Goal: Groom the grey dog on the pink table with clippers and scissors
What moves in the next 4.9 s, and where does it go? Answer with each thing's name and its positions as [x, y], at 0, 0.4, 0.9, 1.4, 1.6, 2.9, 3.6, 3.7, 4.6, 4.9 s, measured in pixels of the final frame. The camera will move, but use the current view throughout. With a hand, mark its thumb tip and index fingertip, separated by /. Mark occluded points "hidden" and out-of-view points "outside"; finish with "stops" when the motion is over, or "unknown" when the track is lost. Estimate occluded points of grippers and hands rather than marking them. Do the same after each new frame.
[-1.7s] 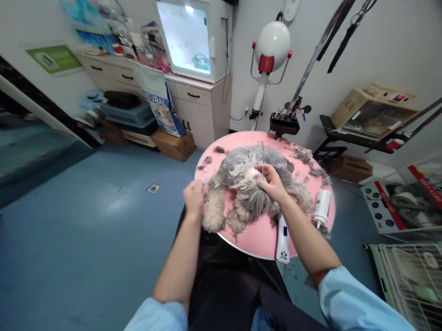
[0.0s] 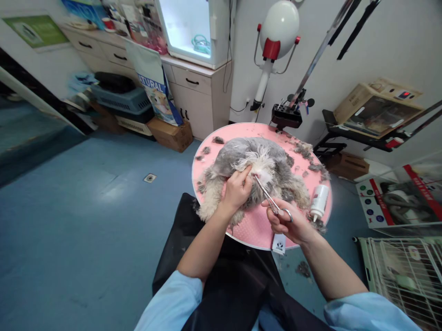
right hand: [274, 210]/[264, 207] [263, 214]/[258, 203] [270, 218]/[264, 208] [269, 217]/[263, 208] [273, 214]/[264, 209] [272, 211]/[263, 206] [277, 211]/[266, 202] [280, 209]/[266, 204] [271, 211]/[262, 203] [268, 217]/[262, 204]

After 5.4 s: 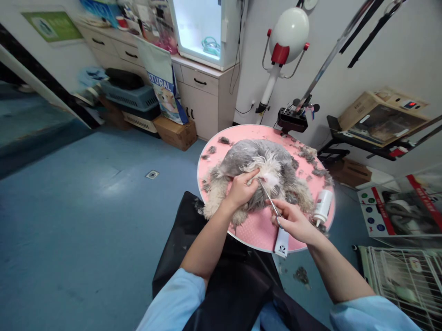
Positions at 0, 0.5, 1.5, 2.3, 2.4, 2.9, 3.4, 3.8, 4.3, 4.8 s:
metal scissor-style forceps: [273, 204] [272, 205] [266, 184] [289, 164] [288, 173] [283, 194] [282, 198] [284, 196] [281, 201] [287, 201]
right hand: [271, 221]/[263, 207] [270, 222]/[267, 209] [267, 175]/[266, 178] [278, 164]/[279, 172] [280, 174]/[281, 174] [291, 193]/[273, 199] [287, 211]/[275, 203] [291, 194]/[274, 199] [283, 206]/[273, 201] [296, 200]/[276, 205]

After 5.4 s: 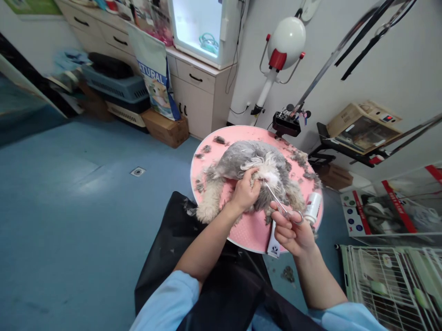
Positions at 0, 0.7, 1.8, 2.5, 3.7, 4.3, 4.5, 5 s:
metal scissor-style forceps: [281, 205] [282, 203] [271, 161] [276, 181] [278, 195] [282, 194] [276, 192] [277, 194]
right hand: [288, 212]/[272, 206] [294, 217]/[278, 207] [257, 176]/[262, 164] [269, 188]/[273, 174] [279, 200]/[269, 193] [289, 190]/[273, 192] [280, 195]/[269, 192] [282, 194]/[271, 193]

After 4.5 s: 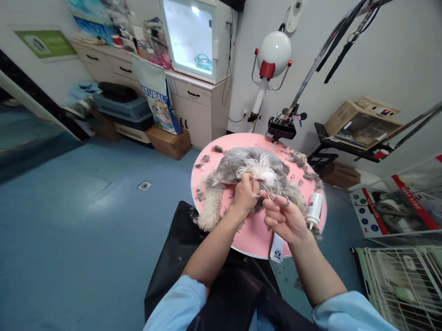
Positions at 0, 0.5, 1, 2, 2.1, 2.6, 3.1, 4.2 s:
metal scissor-style forceps: [271, 195] [272, 196] [288, 206] [266, 160] [269, 161] [264, 174] [259, 180] [262, 175]
left hand: [253, 181]/[252, 178] [253, 181]/[252, 178] [259, 178]/[258, 182] [216, 167]/[221, 172] [240, 169]/[245, 171] [249, 177]/[251, 178] [241, 183]/[243, 186] [243, 173]/[244, 164]
right hand: [274, 197]/[264, 195] [276, 196]/[266, 196] [296, 209]/[273, 203] [255, 170]/[261, 170] [254, 173]/[257, 168] [252, 181]/[252, 175] [251, 184]/[250, 178] [251, 180]/[254, 175]

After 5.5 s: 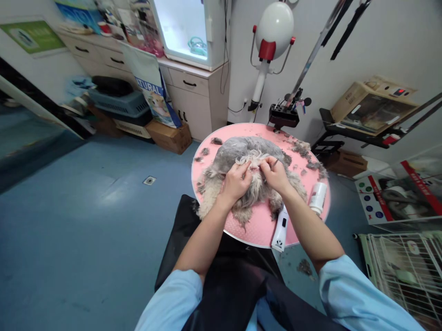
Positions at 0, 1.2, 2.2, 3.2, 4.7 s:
metal scissor-style forceps: [273, 166] [257, 162] hidden [273, 187] [280, 174]
left hand: [248, 171]/[252, 162] [241, 166]/[240, 166] [246, 168]/[245, 167] [244, 167]/[245, 164] [237, 144]/[241, 143]
right hand: [260, 164]/[261, 169] [247, 165]/[252, 170] unknown

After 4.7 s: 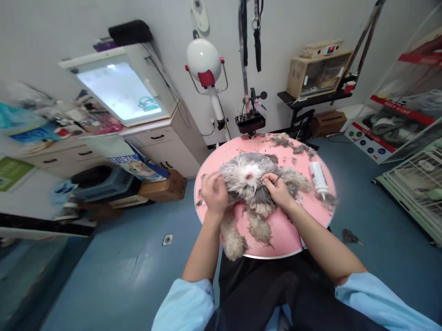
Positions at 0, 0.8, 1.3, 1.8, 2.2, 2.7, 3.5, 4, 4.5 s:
metal scissor-style forceps: [274, 181] [307, 199] [306, 201] stops
white electric clippers: [304, 226] [304, 226] [310, 216] [259, 152] [253, 154] [271, 161] [269, 159] [267, 162] [265, 160]
left hand: [224, 176]/[227, 172] [240, 175]/[245, 171] [244, 192]/[247, 180] [251, 195]/[253, 179] [257, 191]/[252, 177] [258, 184]/[259, 177] [261, 191]/[256, 173] stops
right hand: [262, 179]/[261, 181] [302, 197]/[304, 200] [298, 213]/[300, 211] [265, 150]/[262, 150] [254, 162]/[255, 152] [277, 147]/[267, 160] [257, 169]/[265, 159] [253, 173]/[260, 166] [252, 171]/[266, 163]

